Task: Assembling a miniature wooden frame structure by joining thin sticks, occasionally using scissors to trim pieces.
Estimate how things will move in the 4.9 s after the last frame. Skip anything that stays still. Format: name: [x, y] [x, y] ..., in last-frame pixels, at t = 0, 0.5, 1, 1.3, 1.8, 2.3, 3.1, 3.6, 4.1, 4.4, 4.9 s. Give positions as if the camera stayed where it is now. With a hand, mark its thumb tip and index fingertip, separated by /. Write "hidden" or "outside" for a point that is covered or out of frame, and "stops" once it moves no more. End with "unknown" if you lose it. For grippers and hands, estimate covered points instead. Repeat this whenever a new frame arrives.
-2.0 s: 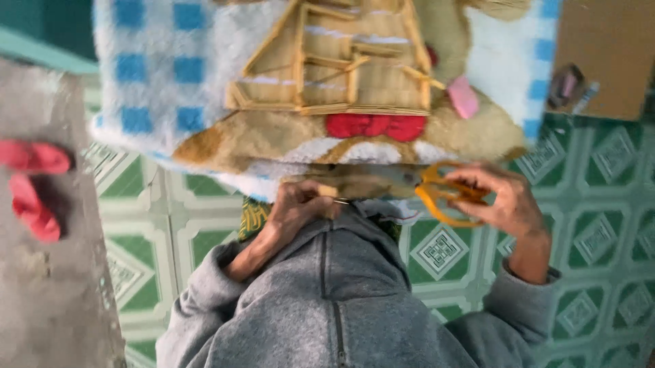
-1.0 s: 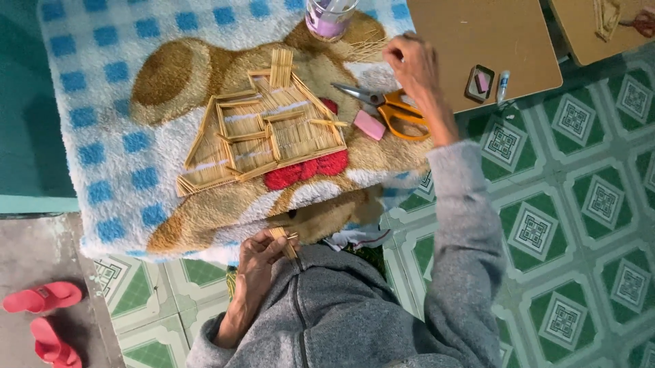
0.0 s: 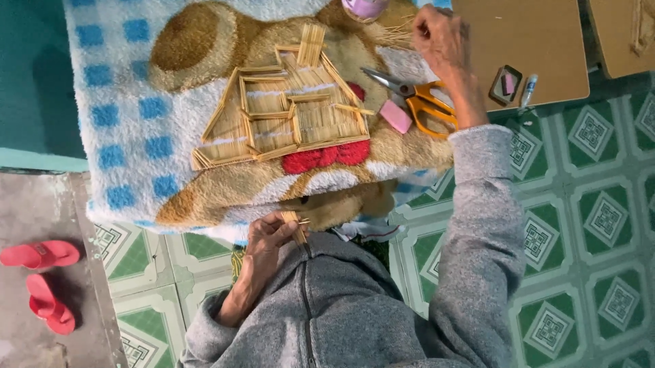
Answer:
small panel of joined sticks: [295, 224] [287, 224] [288, 225] [288, 225] [289, 225] [285, 224] [280, 222] [282, 222] [283, 220] [285, 221] [289, 220]
thin wooden stick: hidden [317, 215] [306, 223] [302, 227] [300, 230] [295, 231] hidden hidden hidden hidden hidden
left hand: [297, 225]/[294, 227] [301, 221]/[294, 223] [302, 223]/[296, 224] [302, 222]/[296, 225] [301, 221]/[296, 224] [298, 221]/[290, 227] [287, 214]/[286, 215] [292, 217]/[289, 216] [289, 220]/[286, 220] [296, 221]/[297, 219] [293, 222]/[296, 219]
right hand: [419, 25]/[418, 33] [315, 202]/[313, 192] [304, 214]/[302, 207] [296, 217]/[297, 208] [295, 217]/[298, 213] [290, 217]/[294, 212] [289, 221]/[296, 216] [292, 218]/[296, 217] [291, 217]/[294, 216] [359, 169]/[359, 165] [428, 42]/[422, 49]

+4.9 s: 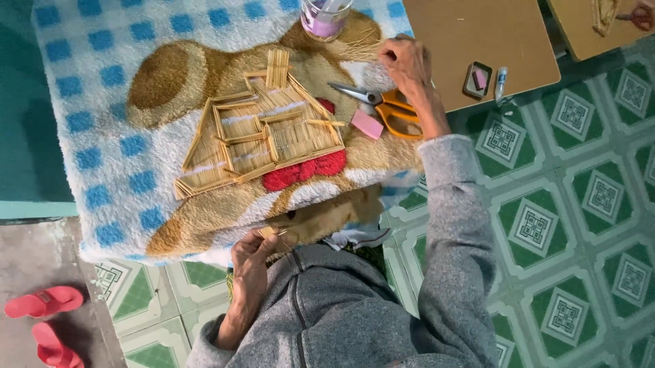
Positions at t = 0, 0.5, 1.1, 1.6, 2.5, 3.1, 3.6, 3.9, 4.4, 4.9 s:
small panel of joined sticks: [272, 236] [272, 237] [273, 244] stops
thin wooden stick: hidden hidden [318, 203] [289, 245] [281, 251] [285, 250] [289, 251] [290, 250] [290, 248] hidden
left hand: [276, 237]/[279, 235] [275, 238]/[276, 240] [284, 244]/[279, 239] [286, 245]/[281, 245] [280, 241]/[278, 243] [280, 240]/[281, 242] [280, 239]/[280, 240] [281, 241]/[281, 243] [281, 242]/[277, 248] [276, 239]/[273, 250]
right hand: [387, 52]/[383, 59] [386, 46]/[385, 56] [317, 199]/[315, 187] [287, 240]/[285, 231] [274, 238]/[277, 235] [274, 239]/[280, 232] [277, 238]/[283, 232] [279, 238]/[286, 232] [283, 235]/[288, 233] [279, 235]/[282, 228]

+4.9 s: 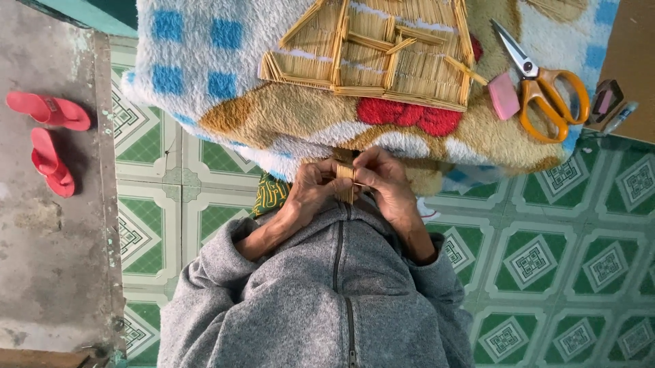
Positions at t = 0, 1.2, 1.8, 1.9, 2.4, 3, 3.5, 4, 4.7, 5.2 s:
thin wooden stick: hidden hidden hidden hidden hidden hidden hidden [385, 165] [350, 171] [348, 172]
left hand: [368, 181]/[355, 190] [354, 172]/[350, 174] [358, 174]/[350, 179] [360, 176]/[353, 179] [352, 178]/[347, 175] [356, 177]/[358, 173] [358, 179]/[358, 178] [353, 176]/[350, 173] [358, 178]/[351, 173] [353, 173]/[348, 171]
right hand: [355, 174]/[357, 166] [347, 184]/[359, 172] [358, 176]/[360, 178] [358, 176]/[361, 178] [360, 178]/[362, 175] [591, 25]/[581, 32] [591, 42]/[584, 37] [392, 180]/[393, 174] [355, 185]/[361, 178] [350, 185]/[358, 174]

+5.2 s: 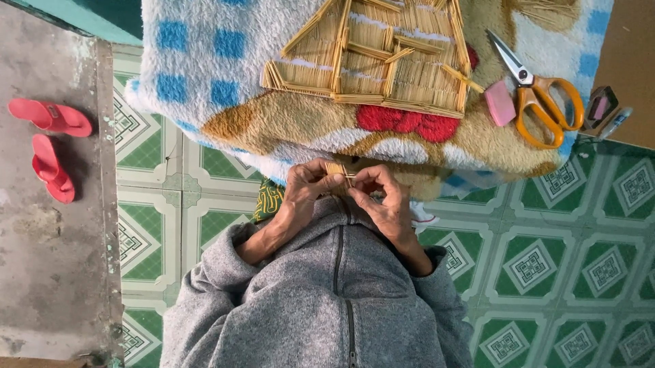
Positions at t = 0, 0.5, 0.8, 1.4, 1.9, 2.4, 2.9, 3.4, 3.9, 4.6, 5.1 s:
right hand: [349, 188]/[357, 178] [346, 189]/[355, 180] [346, 187]/[354, 181] [349, 188]/[357, 182] [353, 180]/[357, 179] [353, 178]/[357, 180] [351, 176]/[356, 178] [353, 174]/[356, 179] [351, 175]/[355, 180] [350, 176]/[354, 178] [563, 89]/[561, 98]

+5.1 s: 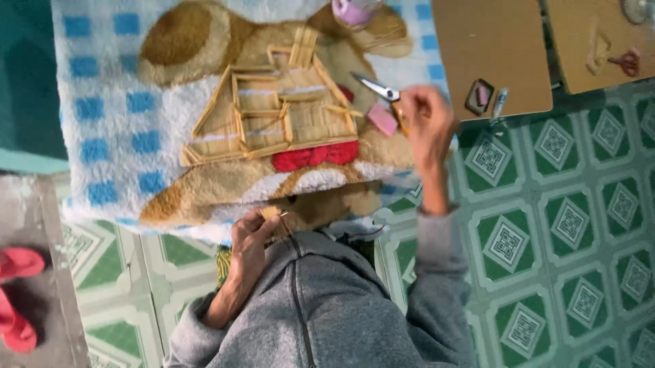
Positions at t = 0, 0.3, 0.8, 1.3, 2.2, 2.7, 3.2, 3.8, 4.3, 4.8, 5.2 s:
thin wooden stick: hidden hidden hidden [301, 215] [283, 224] [287, 222] [286, 221] [281, 215] stops
left hand: [283, 218]/[282, 212] [277, 220]/[273, 224] [282, 220]/[281, 218] [289, 222]/[288, 219] [287, 219]/[284, 213] [285, 220]/[285, 215] [283, 221]/[282, 218] stops
right hand: [403, 97]/[407, 103] [416, 54]/[410, 57] [402, 87]/[405, 89] [302, 223]/[297, 201] [287, 227]/[281, 207] [288, 229]/[284, 208] [290, 230]/[286, 208] [285, 224]/[287, 202] [282, 221]/[286, 205] [281, 221]/[281, 204] [281, 223]/[279, 204]

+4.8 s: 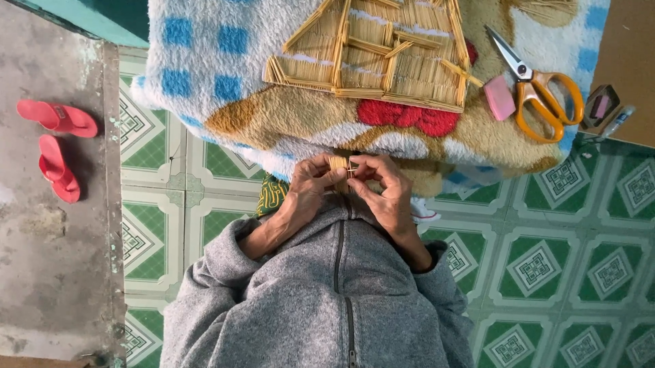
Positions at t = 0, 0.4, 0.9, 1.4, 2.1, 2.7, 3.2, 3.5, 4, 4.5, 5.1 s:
small panel of joined sticks: [339, 170] [340, 171] [340, 172] [341, 172] [341, 172] [341, 171] [344, 172] [344, 174] [345, 174] [346, 173] [352, 176]
left hand: [347, 169]/[345, 168] [349, 170]/[346, 170] [352, 169]/[349, 168] [353, 168]/[349, 166] [350, 167]/[350, 169] [355, 168]/[353, 168] [360, 171]/[355, 170] stops
right hand: [349, 177]/[356, 159] [347, 179]/[352, 159] [349, 172]/[350, 158] [351, 167]/[349, 157] [355, 165]/[350, 154] [355, 163]/[350, 154] [355, 168]/[351, 159] [357, 170]/[353, 160] [359, 170]/[354, 162] stops

